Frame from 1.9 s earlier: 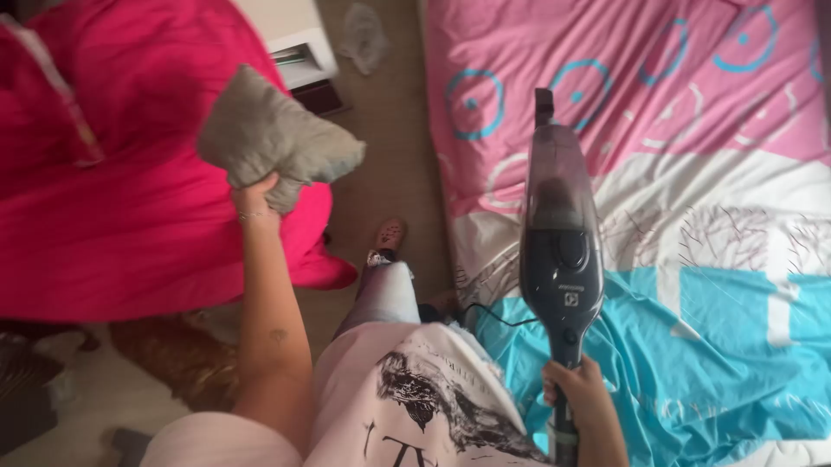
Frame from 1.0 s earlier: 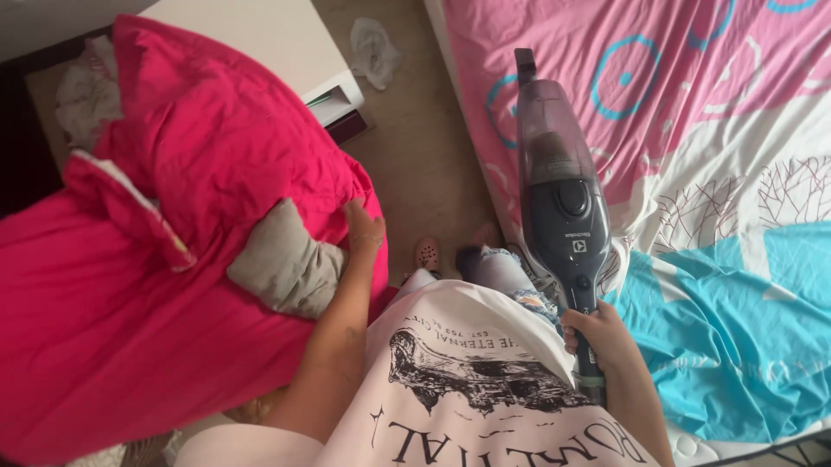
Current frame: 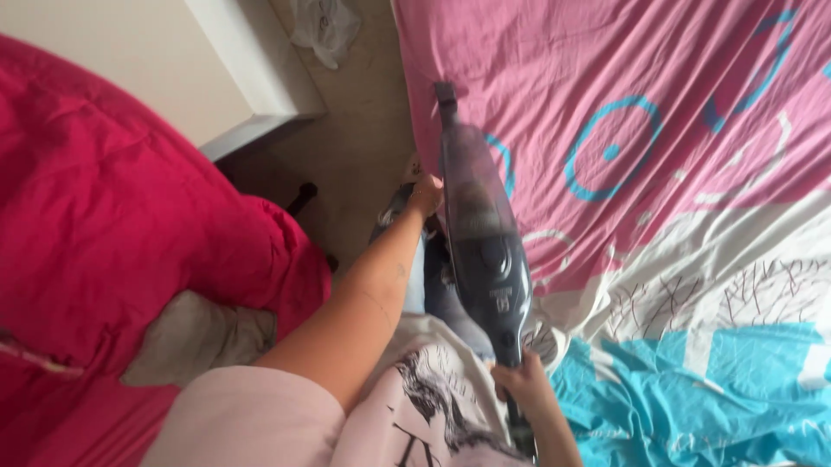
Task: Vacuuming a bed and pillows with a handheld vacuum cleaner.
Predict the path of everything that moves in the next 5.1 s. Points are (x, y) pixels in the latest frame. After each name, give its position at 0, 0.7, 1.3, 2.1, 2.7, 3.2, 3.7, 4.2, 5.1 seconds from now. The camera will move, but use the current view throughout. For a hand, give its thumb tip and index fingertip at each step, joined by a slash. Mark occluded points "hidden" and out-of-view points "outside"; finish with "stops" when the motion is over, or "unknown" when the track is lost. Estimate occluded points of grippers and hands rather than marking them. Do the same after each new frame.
dark grey handheld vacuum cleaner: (487, 257) (502, 312) (511, 264) (500, 212) (501, 199) (497, 189) (499, 179) (509, 153) (481, 91)
pink, white and turquoise bed sheet: (636, 221) (641, 220) (639, 211) (630, 200) (634, 198) (632, 197) (633, 198) (640, 195) (636, 183)
left hand: (447, 185)/(444, 191) (460, 171)/(454, 180) (459, 175)/(451, 180) (457, 181)/(448, 182) (453, 194)/(445, 191) (446, 200)/(443, 202) (449, 205)/(443, 204) (444, 200)/(443, 197) (445, 199)/(444, 196)
right hand: (493, 374)/(497, 367) (520, 442)/(527, 416) (522, 380)/(527, 373) (508, 319)/(514, 315) (508, 307)/(517, 303) (502, 293)/(509, 292) (505, 282)/(511, 281) (535, 252)/(540, 248) (499, 201)/(506, 198)

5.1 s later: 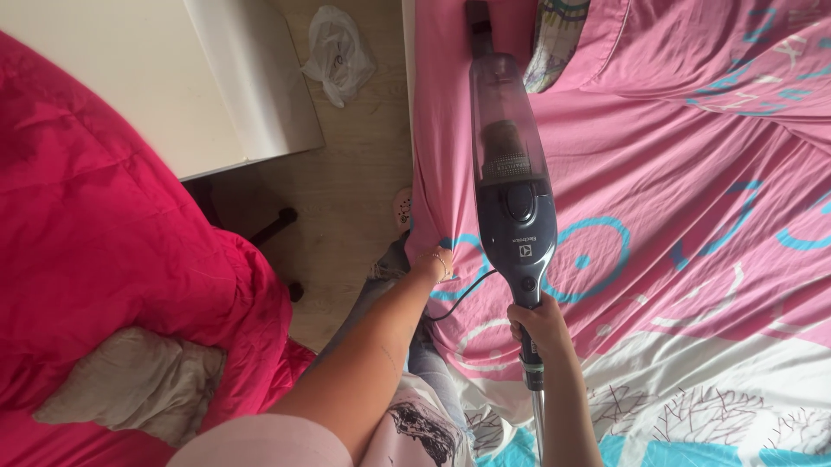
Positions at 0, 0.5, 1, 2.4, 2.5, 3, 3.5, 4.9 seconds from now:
dark grey handheld vacuum cleaner: (514, 201) (506, 178) (504, 165) (524, 174) (521, 179) (490, 218) (465, 150) (505, 310)
right hand: (509, 311)/(516, 310) (499, 290)/(507, 288) (497, 278)/(504, 276) (512, 289)/(517, 288) (510, 294)/(514, 293) (500, 330)/(503, 322) (470, 257)/(476, 252) (486, 425)/(492, 421)

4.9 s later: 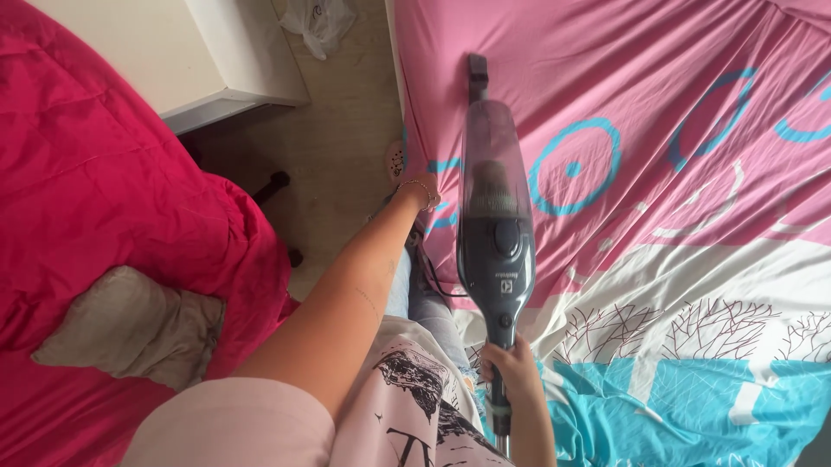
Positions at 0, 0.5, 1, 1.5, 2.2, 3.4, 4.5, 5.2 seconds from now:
dark grey handheld vacuum cleaner: (495, 236) (499, 236) (499, 195) (498, 223) (459, 169) (520, 262) (504, 264) (517, 265)
left hand: (432, 201)/(431, 207) (426, 206)/(425, 207) (426, 204)/(423, 199) (424, 211)/(424, 204) (441, 198)/(436, 191) (431, 196)/(426, 192) stops
right hand: (484, 349)/(489, 345) (495, 353)/(502, 347) (498, 308)/(503, 309) (507, 338)/(513, 338) (472, 284)/(478, 281) (503, 374)/(507, 371) (494, 384)/(497, 380) (506, 384)/(510, 384)

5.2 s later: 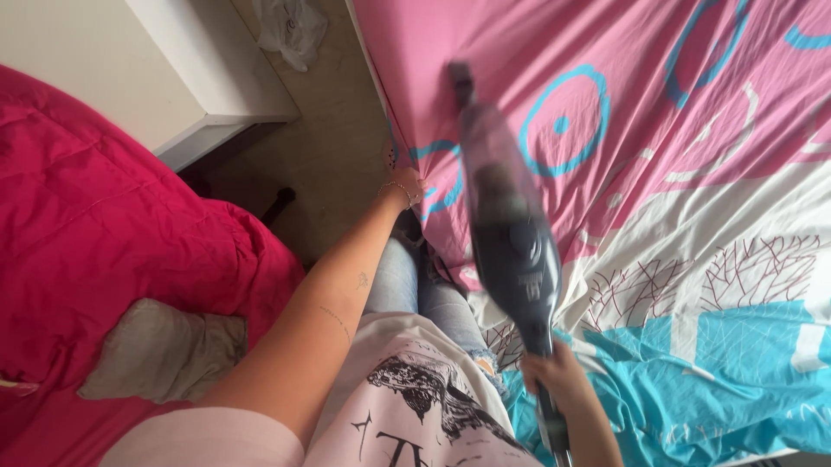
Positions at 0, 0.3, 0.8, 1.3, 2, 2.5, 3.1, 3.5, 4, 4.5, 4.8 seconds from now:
dark grey handheld vacuum cleaner: (514, 236) (492, 256) (506, 279) (480, 213) (516, 138) (620, 125) (520, 171) (606, 178) (545, 229) (583, 216) (617, 180)
pink, white and turquoise bed sheet: (623, 197) (620, 196) (618, 192) (616, 192) (620, 195) (657, 201) (635, 209) (646, 216) (636, 214) (640, 215) (649, 217)
right hand: (524, 359)/(528, 358) (511, 386)/(516, 380) (550, 414)/(549, 405) (508, 338)/(514, 332) (515, 256)/(524, 257) (582, 232)/(590, 241) (515, 291)/(524, 288) (568, 288)/(574, 292) (536, 346)/(544, 344) (562, 328)/(568, 328) (590, 288)/(595, 292)

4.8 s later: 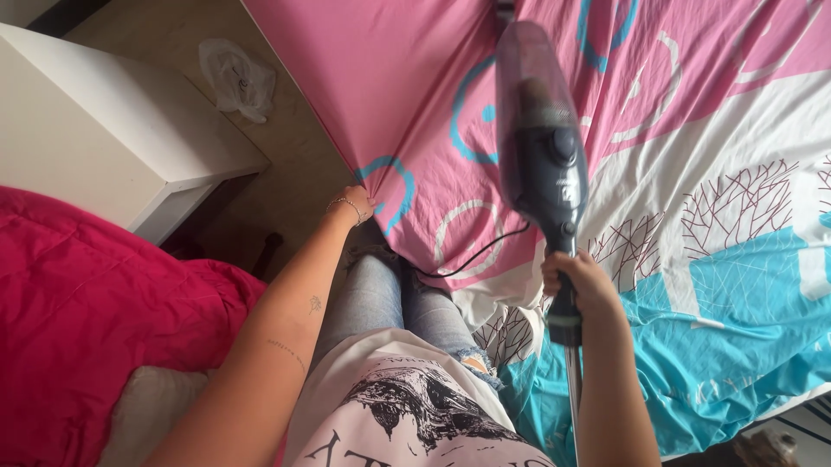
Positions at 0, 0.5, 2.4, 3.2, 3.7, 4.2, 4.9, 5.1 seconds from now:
dark grey handheld vacuum cleaner: (543, 149) (587, 135) hidden hidden (601, 395) (518, 353) (521, 343) (519, 345)
pink pillow with lettering: hidden hidden outside (461, 120) (448, 171) (430, 160) (417, 159) (415, 153)
pink, white and turquoise bed sheet: (604, 175) (631, 181) (643, 216) stops
left hand: (375, 201)/(366, 204) (374, 201)/(366, 204) outside (481, 218)/(460, 228) (435, 256)/(431, 261) (407, 211)/(413, 216) (413, 205)/(413, 222) (413, 190)/(412, 204)
right hand: (549, 261)/(555, 263) (567, 247)/(569, 255) unknown

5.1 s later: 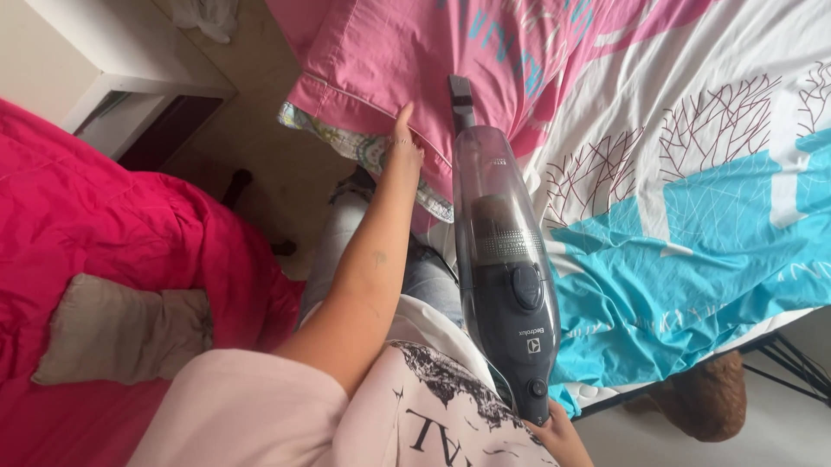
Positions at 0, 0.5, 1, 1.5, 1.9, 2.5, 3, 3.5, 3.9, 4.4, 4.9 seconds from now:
dark grey handheld vacuum cleaner: (506, 280) (504, 286) (521, 234) (532, 183) (540, 132) (542, 156) (585, 47) (547, 227) (543, 218) (545, 209) (594, 120)
pink pillow with lettering: (418, 67) (426, 71) (434, 68) (430, 70) (431, 67) (439, 63) (445, 56) (450, 65) (446, 62) (446, 61) (443, 76)
left hand: (413, 106)/(409, 127) (422, 92)/(435, 96) (441, 117)/(438, 116) (444, 133)/(441, 129) (442, 137)/(438, 133) (449, 139)/(443, 134) (447, 142)/(443, 141) (445, 134)/(444, 134) (445, 144)/(442, 140) (441, 154)/(439, 157) (439, 161)/(432, 166)
right hand: (524, 423)/(537, 397) (519, 428)/(529, 403) (522, 370)/(522, 357) (528, 312)/(532, 307) (523, 269)/(532, 271) (522, 282)/(526, 286) (549, 177)/(554, 182) (526, 342)/(527, 345) (521, 338)/(528, 338) (516, 328)/(522, 328) (553, 238)/(559, 241)

